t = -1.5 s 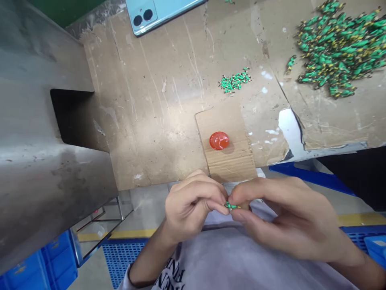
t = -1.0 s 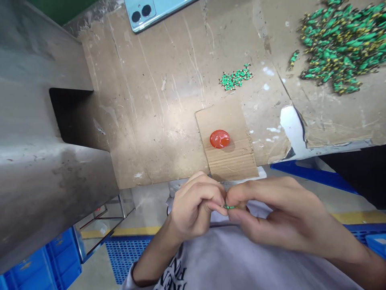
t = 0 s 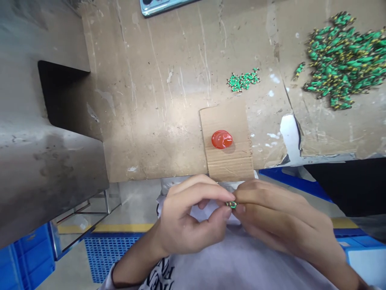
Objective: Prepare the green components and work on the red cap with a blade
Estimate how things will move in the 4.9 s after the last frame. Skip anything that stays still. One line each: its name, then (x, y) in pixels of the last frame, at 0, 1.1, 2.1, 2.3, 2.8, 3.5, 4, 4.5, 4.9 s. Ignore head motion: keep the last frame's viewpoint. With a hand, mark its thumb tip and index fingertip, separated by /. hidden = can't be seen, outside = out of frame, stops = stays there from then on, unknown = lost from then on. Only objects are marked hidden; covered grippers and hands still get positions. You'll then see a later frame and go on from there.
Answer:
green and gold miniature figure: (232, 205) (178, 175) (187, 171) (190, 178) (188, 171) (200, 170) (208, 173) (210, 164) (202, 165)
tiny green component: hidden hidden hidden (266, 79) (258, 79) (213, 170) (224, 167) (235, 164) (237, 140)
left hand: (234, 210)/(238, 205) (189, 178)/(189, 159) (193, 174)/(202, 170) (201, 180)/(202, 177) (198, 173)/(196, 168) (205, 168)/(212, 177) (215, 169)/(222, 180) (221, 166)/(216, 161) (207, 163)/(200, 166)
right hand: (238, 215)/(227, 223) (382, 49)/(368, 53) (258, 83)/(258, 90) (269, 81)/(269, 83) (260, 84)/(262, 78) (216, 172)/(213, 174) (224, 176)/(221, 179) (236, 165)/(236, 170) (240, 143)/(241, 145)

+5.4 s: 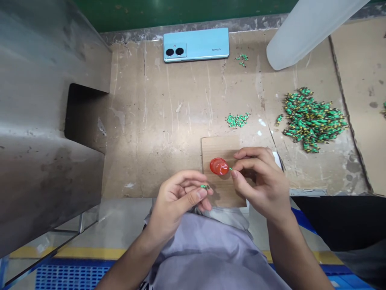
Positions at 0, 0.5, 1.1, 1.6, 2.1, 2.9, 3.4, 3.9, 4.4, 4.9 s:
green and gold miniature figure: (205, 187) (204, 190) (206, 192) (214, 194) (218, 199) (220, 214) (223, 212) (224, 210) (226, 212) (226, 213)
tiny green component: (230, 168) (229, 169) (246, 174) (245, 174) (253, 190) (245, 204) (234, 207) (228, 208) stops
left hand: (211, 189)/(205, 184) (209, 190)/(204, 188) (211, 195)/(210, 191) (217, 197)/(219, 192) (225, 207)/(225, 199) (222, 205)/(223, 206) (226, 213)/(227, 212) (231, 215)/(224, 204) (231, 219)/(230, 209) (229, 218)/(231, 209)
right hand: (231, 169)/(233, 173) (231, 169)/(233, 173) (249, 173)/(251, 177) (249, 174)/(251, 179) (252, 189)/(255, 195) (242, 201)/(244, 215) (231, 207)/(237, 217) (227, 208)/(230, 213) (228, 209)/(231, 216) (228, 210)/(230, 219)

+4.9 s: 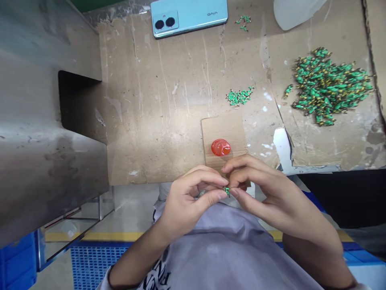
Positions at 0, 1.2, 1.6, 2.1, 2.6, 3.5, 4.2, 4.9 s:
green and gold miniature figure: (227, 192) (233, 203) (229, 202) (230, 203) (231, 211) (231, 216) (233, 216) (243, 216)
left hand: (231, 196)/(232, 187) (240, 209)/(234, 204) (237, 209)/(230, 203) (239, 217)/(227, 203) (235, 212)/(224, 213) (229, 207)/(225, 219) (236, 215)/(225, 216) (253, 240)/(240, 216)
right hand: (230, 189)/(232, 197) (239, 201)/(231, 206) (237, 208)/(231, 208) (227, 210)/(230, 210) (226, 219)/(226, 217) (229, 222)/(231, 225) (227, 226)/(227, 223) (251, 223)/(239, 221)

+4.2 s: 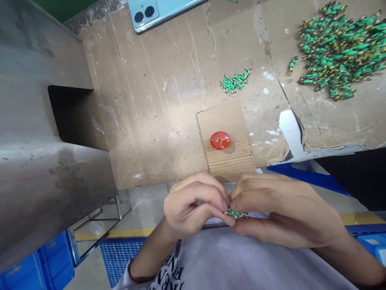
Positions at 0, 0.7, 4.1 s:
green and gold miniature figure: (236, 214) (247, 212) hidden
left hand: (239, 212)/(227, 214) (260, 238)/(244, 213) (224, 151)/(214, 134)
right hand: (230, 225)/(231, 222) (257, 220)/(243, 219) (354, 88)/(318, 89)

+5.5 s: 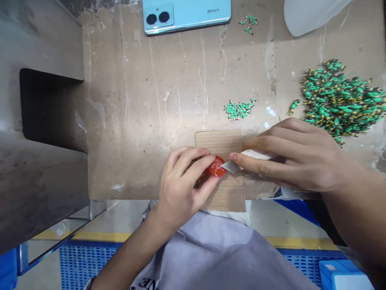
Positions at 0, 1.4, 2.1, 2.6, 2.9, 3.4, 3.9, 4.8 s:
blade with white wrapped handle: (244, 160) (242, 163) (239, 167) (237, 168) (236, 169) (234, 168) (241, 162) (237, 153)
right hand: (252, 161)/(234, 158) (244, 164)/(231, 159) (243, 164)/(229, 159) (242, 166)/(228, 160) (243, 166)/(229, 161) (246, 165)/(228, 160) (246, 160)/(235, 156) (235, 155)/(240, 164)

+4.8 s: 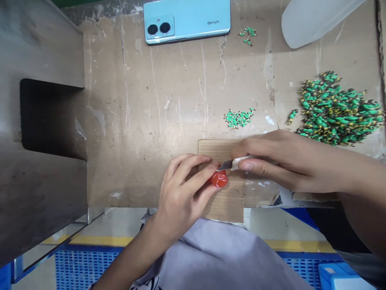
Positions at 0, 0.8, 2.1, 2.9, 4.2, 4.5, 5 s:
blade with white wrapped handle: (238, 164) (231, 174) (237, 173) (243, 173) (239, 172) (239, 171) (244, 165)
left hand: (217, 180)/(217, 170) (223, 189)/(219, 177) stops
right hand: (236, 167)/(241, 174) (231, 174)/(243, 183) (239, 175)/(252, 181) (244, 178)/(247, 180) (242, 176)/(254, 181) (241, 175)/(252, 180) (248, 169)/(255, 174)

